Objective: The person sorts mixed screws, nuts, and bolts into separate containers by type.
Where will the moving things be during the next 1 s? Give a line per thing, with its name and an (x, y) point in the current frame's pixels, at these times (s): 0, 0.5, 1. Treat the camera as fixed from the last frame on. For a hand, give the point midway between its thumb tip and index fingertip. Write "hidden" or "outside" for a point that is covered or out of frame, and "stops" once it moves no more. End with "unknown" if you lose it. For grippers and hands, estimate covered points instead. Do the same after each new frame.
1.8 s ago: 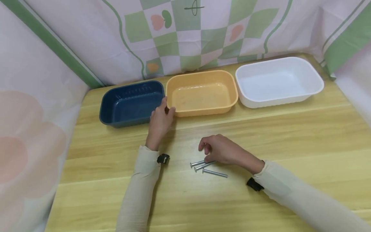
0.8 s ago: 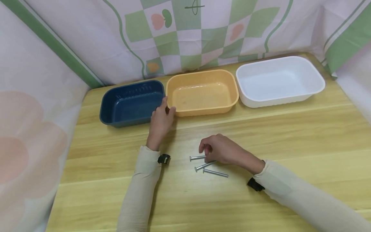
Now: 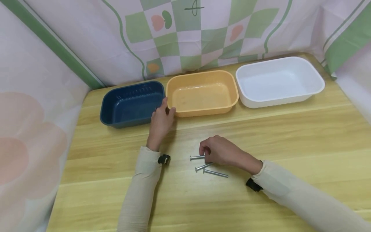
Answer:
long silver bolt: (201, 157) (199, 156) (200, 147)
right hand: (214, 158) (212, 157) (212, 147)

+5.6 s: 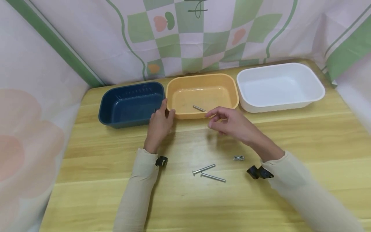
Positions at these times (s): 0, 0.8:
right hand: (215, 121) (212, 137)

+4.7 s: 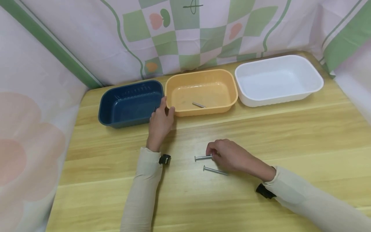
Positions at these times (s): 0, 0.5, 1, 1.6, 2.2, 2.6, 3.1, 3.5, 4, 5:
long silver bolt: (205, 157) (207, 154) (203, 147) (209, 126) (212, 111) (213, 105) (213, 97) (215, 92) (212, 89) (207, 88)
right hand: (219, 156) (219, 154) (217, 150) (222, 132) (224, 118) (225, 111) (227, 103) (228, 98) (225, 95) (218, 92)

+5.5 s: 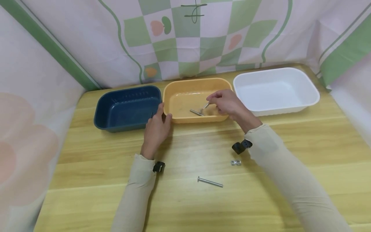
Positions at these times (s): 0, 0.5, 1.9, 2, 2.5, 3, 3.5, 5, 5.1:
long silver bolt: (205, 106) (216, 104) stops
right hand: (216, 100) (217, 98) (220, 117) (221, 118) (226, 127) (229, 133) (230, 138) (221, 174) (220, 176)

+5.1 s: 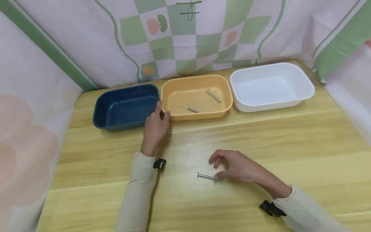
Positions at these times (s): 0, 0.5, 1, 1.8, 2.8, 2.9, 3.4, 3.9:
long silver bolt: (210, 178) (210, 178) (209, 175) (205, 176) (204, 142) (205, 137) (209, 114) (209, 104)
right hand: (219, 170) (218, 175) (220, 174) (216, 178) (217, 145) (218, 140) (220, 117) (219, 106)

